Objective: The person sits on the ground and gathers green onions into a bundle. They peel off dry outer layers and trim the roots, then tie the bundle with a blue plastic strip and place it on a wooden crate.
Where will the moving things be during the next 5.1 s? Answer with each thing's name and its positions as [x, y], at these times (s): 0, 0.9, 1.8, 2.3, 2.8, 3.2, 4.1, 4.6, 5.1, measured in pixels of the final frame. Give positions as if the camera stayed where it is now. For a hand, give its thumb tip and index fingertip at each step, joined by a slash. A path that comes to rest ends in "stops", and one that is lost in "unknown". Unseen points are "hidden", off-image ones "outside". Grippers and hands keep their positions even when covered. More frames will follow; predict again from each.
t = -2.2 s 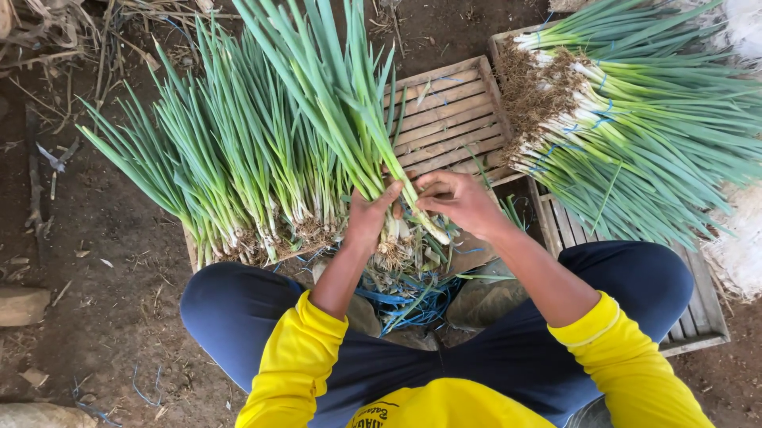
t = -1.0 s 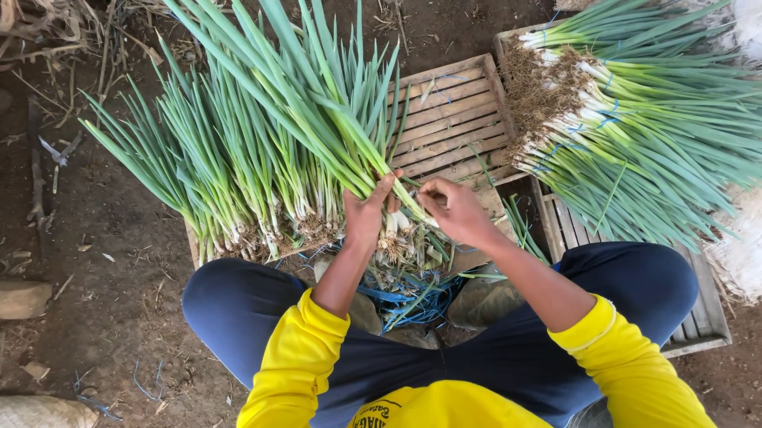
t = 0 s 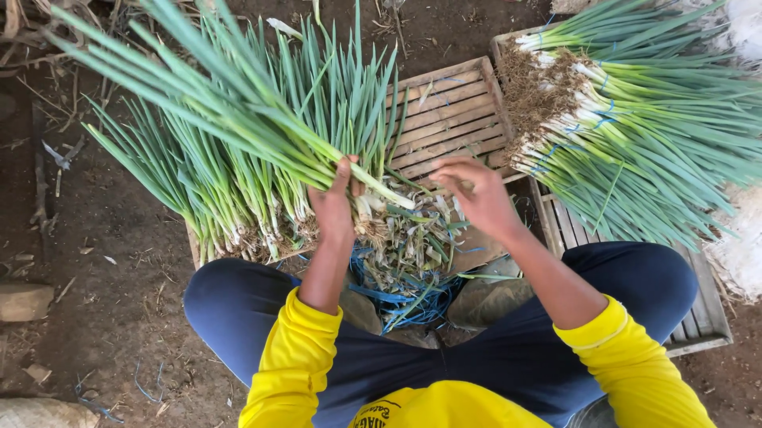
bunch of green onions: [268, 125] [294, 120] [314, 111] [326, 109] [320, 115] [320, 126] stops
left hand: [339, 152]/[350, 148] [365, 167]/[357, 162] [371, 162]/[388, 158] [376, 163]/[390, 166] [378, 161]/[368, 170] [380, 178]/[390, 167] [406, 184]/[400, 173] [399, 190]/[387, 175] [401, 187]/[376, 167]
right hand: [438, 177]/[432, 174] [406, 214]/[402, 215] [423, 189]/[418, 188] [418, 205]/[422, 198] [411, 203]/[416, 191] [415, 203]/[413, 196] [422, 193]/[422, 190] [424, 187]/[426, 182] [423, 182]/[423, 180]

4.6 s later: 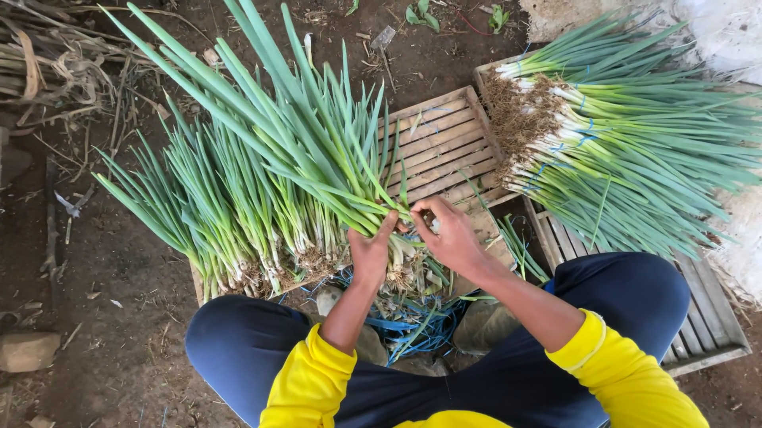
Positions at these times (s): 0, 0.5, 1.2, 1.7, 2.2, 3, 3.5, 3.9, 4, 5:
bunch of green onions: [312, 155] [311, 158] [318, 165] [308, 160] [311, 164] [320, 157] [367, 200] [368, 187] [367, 184] [432, 178]
left hand: [391, 218]/[379, 204] [392, 215]/[367, 197] [389, 212]/[371, 199] [385, 208]/[367, 195] [384, 212]/[371, 199] [387, 194]/[372, 201] [392, 230]/[403, 242] [392, 219]/[398, 228] [395, 220]/[397, 229] [437, 261]/[440, 246]
right hand: [414, 214]/[416, 210] [412, 210]/[412, 208] [412, 220]/[407, 215] [407, 236]/[410, 221] [414, 223]/[405, 217] [411, 225]/[408, 209] [463, 170]/[462, 156] [399, 247]/[409, 232] [399, 246]/[410, 231] [400, 232]/[411, 224]

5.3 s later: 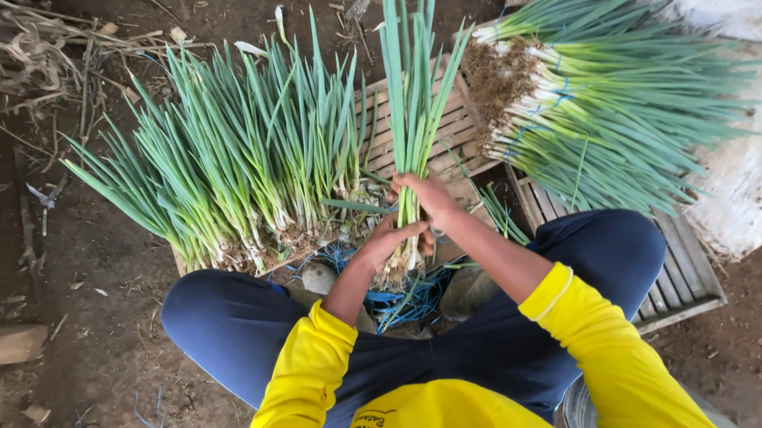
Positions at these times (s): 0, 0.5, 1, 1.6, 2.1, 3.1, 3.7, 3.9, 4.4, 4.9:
bunch of green onions: [412, 149] [374, 151] [397, 163] [321, 131] [330, 133] [433, 169] [386, 155] [381, 152] [363, 148] [368, 144]
left hand: [425, 223]/[430, 226] [376, 215]/[362, 190] [411, 218]/[398, 208] [360, 180]/[354, 178] [361, 182]/[351, 178] [413, 239]/[415, 232] [387, 208]/[383, 206] [383, 207]/[379, 201] [375, 200]/[369, 203] [372, 201]/[360, 193]
right hand: [388, 181]/[398, 190] [382, 183]/[374, 163] [370, 176]/[376, 181] [346, 260]/[349, 240] [362, 227]/[366, 225] [408, 175]/[414, 177] [400, 232]/[399, 230] [401, 241]/[401, 235] [400, 229]/[403, 224] [390, 224]/[390, 222]

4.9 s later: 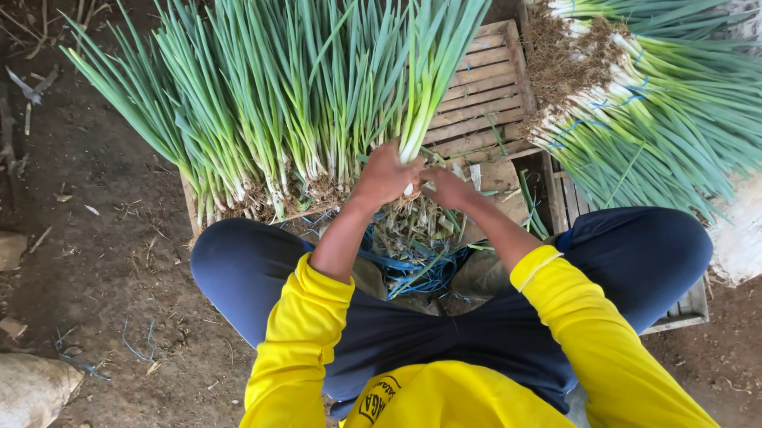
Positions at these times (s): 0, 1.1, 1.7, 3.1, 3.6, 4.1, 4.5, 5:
bunch of green onions: [426, 95] [475, 97] [510, 111] [518, 109] [516, 102] [506, 102] [456, 87] [433, 118]
blue plastic strip: hidden hidden hidden [423, 136] [420, 154] [432, 157] [443, 159] [438, 162]
left hand: [419, 159]/[402, 148] [452, 172]/[447, 177] [465, 171]/[443, 152] [462, 181]/[458, 139] [459, 173]/[463, 184] [453, 171]/[459, 188] [429, 138]/[441, 165] [428, 156]/[432, 189]
right hand: [419, 187]/[418, 185] [428, 159]/[426, 152] [445, 167]/[447, 153] [452, 160]/[449, 148] [449, 175]/[445, 153] [446, 172]/[443, 157] [451, 164]/[451, 157] [435, 164]/[435, 159]

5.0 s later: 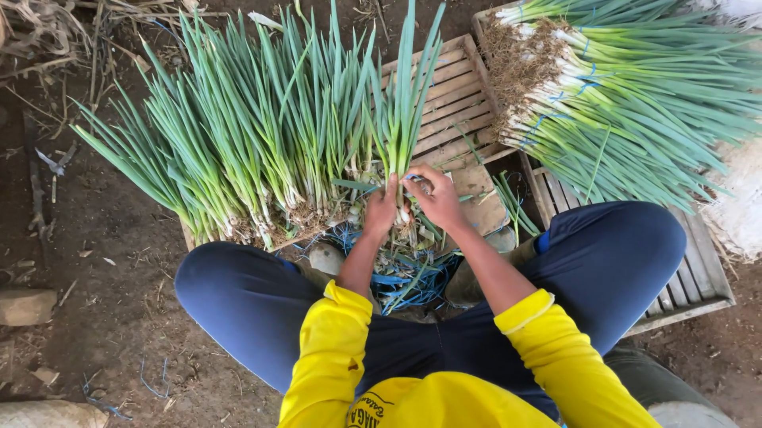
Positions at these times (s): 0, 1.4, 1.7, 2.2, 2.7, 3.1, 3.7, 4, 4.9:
bunch of green onions: [399, 140] [405, 170] stops
blue plastic strip: [407, 180] [403, 211] stops
left hand: [398, 176]/[409, 206] [394, 214]/[393, 212] [394, 216]/[393, 213] [394, 215]/[394, 211] [402, 213]/[395, 209] [398, 210]/[396, 207] [400, 211]/[396, 201] [401, 213]/[402, 205] [400, 210]/[402, 208]
right hand: [404, 182]/[404, 177] [404, 209]/[404, 205] [405, 208]/[405, 206] [404, 209]/[404, 206] [404, 209]/[407, 200] [405, 208]/[408, 205] [406, 210]/[406, 184] [407, 212]/[412, 194] [407, 209]/[408, 204]

